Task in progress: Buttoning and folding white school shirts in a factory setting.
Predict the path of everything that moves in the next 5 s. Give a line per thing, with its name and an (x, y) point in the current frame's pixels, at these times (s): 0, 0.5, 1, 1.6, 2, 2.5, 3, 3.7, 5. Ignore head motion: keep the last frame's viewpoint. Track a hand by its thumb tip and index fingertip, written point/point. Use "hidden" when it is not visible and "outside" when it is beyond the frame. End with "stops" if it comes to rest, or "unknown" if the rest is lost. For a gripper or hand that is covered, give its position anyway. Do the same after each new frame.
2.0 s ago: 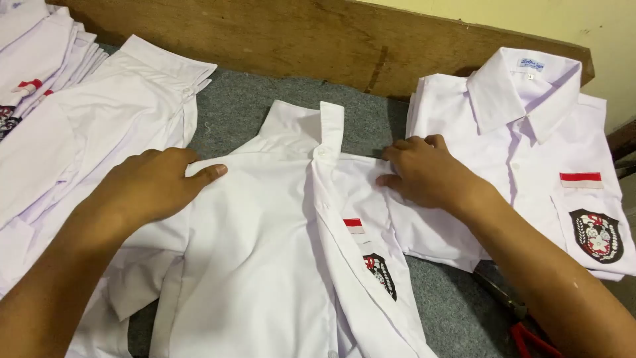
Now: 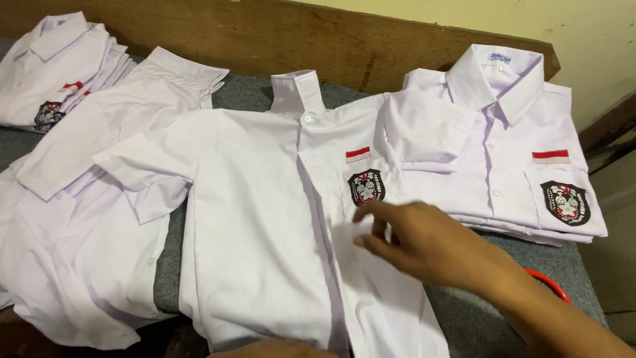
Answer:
left hand: (333, 355)/(336, 326) (281, 161)/(283, 168) (299, 162)/(305, 161) (300, 152)/(303, 156) (300, 161)/(305, 157) (302, 155)/(308, 152) (301, 156)/(307, 155) (306, 155)/(309, 155) (305, 158)/(305, 158)
right hand: (357, 260)/(350, 243) (299, 168)/(309, 159) (311, 159)/(318, 164) (317, 160)/(312, 163) (315, 164)/(312, 160) (313, 166)/(312, 159) (317, 159)/(313, 157) (309, 161)/(308, 156) (309, 165)/(308, 157)

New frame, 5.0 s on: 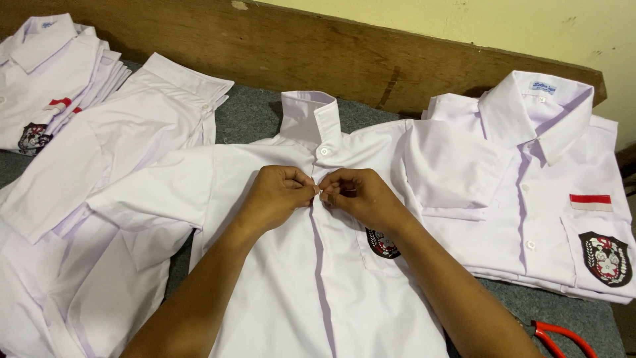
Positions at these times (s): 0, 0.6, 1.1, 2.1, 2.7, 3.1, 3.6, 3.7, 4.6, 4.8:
left hand: (316, 192)/(316, 190) (317, 193)/(309, 180) (310, 197)/(299, 175) (312, 192)/(302, 175) (314, 190)/(299, 166) (313, 190)/(300, 165) (313, 189)/(297, 168) (312, 189)/(298, 168) (321, 216)/(313, 220) (325, 235)/(321, 241)
right hand: (321, 199)/(320, 190) (323, 199)/(319, 191) (323, 203)/(319, 190) (318, 202)/(316, 192) (317, 200)/(319, 190) (316, 199)/(319, 187) (322, 196)/(316, 185) (322, 194)/(316, 184) (335, 174)/(326, 175) (330, 179)/(325, 170)

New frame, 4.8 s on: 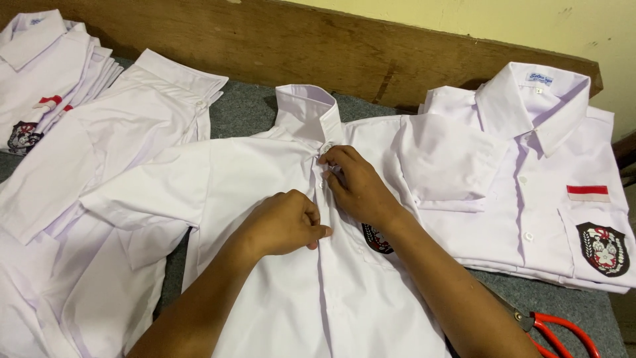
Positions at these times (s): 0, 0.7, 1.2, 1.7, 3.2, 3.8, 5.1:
left hand: (323, 231)/(319, 237) (328, 237)/(306, 251) (335, 241)/(316, 255) (318, 244)/(324, 239) (320, 233)/(328, 239) (329, 233)/(330, 225) (328, 236)/(327, 222)
right hand: (327, 174)/(322, 165) (317, 108)/(330, 110) (310, 115)/(324, 95) (322, 219)/(339, 235) (338, 237)/(343, 235) (342, 244)/(336, 238) (340, 239)/(336, 235)

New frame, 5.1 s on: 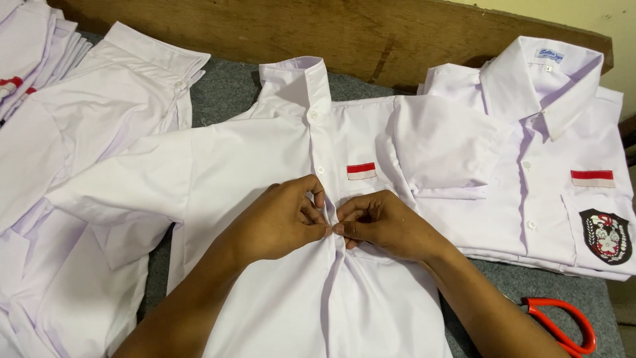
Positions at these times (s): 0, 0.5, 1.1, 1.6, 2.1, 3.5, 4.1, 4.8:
left hand: (323, 229)/(322, 213) (322, 228)/(331, 215) (330, 231)/(332, 214) (326, 229)/(328, 210) (326, 228)/(324, 208) (332, 226)/(324, 213) (314, 224)/(312, 197) (321, 229)/(315, 201)
right hand: (335, 229)/(331, 225) (341, 227)/(339, 231) (338, 230)/(340, 237) (336, 231)/(336, 233) (338, 231)/(328, 226) (325, 241)/(330, 229) (326, 233)/(325, 222) (328, 236)/(324, 225)

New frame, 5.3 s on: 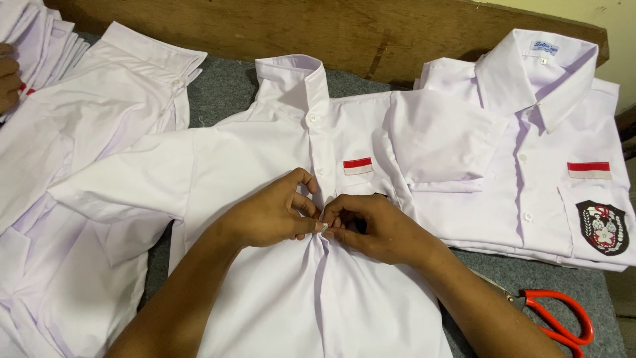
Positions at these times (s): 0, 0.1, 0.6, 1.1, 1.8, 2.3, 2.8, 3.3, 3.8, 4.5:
left hand: (320, 227)/(318, 199) (321, 228)/(319, 199) (321, 239)/(315, 235) (318, 251)/(322, 251) (317, 228)/(330, 225) (316, 226)/(329, 219) (327, 252)/(330, 234) (327, 252)/(320, 235) stops
right hand: (328, 234)/(326, 225) (330, 234)/(321, 225) (347, 209)/(325, 180) (330, 211)/(330, 204) (339, 258)/(360, 266) (336, 254)/(361, 267) (337, 260)/(362, 270) (333, 262)/(362, 268) stops

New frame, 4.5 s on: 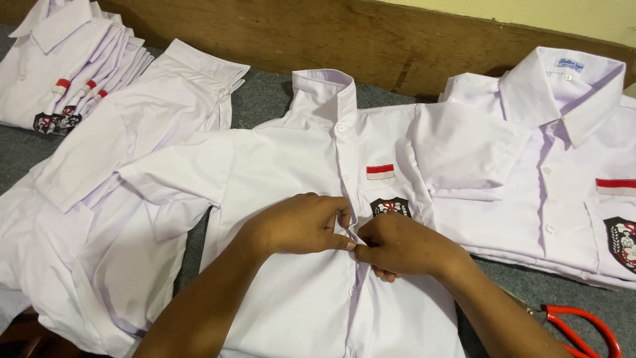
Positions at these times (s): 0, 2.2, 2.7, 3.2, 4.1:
white short-sleeved school shirt: (332, 231) (329, 238) (331, 234) (329, 232) (322, 211)
left hand: (348, 243)/(342, 230) outside (352, 318)/(356, 291) (338, 174)/(317, 139) (317, 69)/(304, 65)
right hand: (351, 255)/(376, 264) (362, 291)/(391, 297) (368, 293)/(395, 294) (349, 296)/(368, 296) (340, 265)/(355, 273)

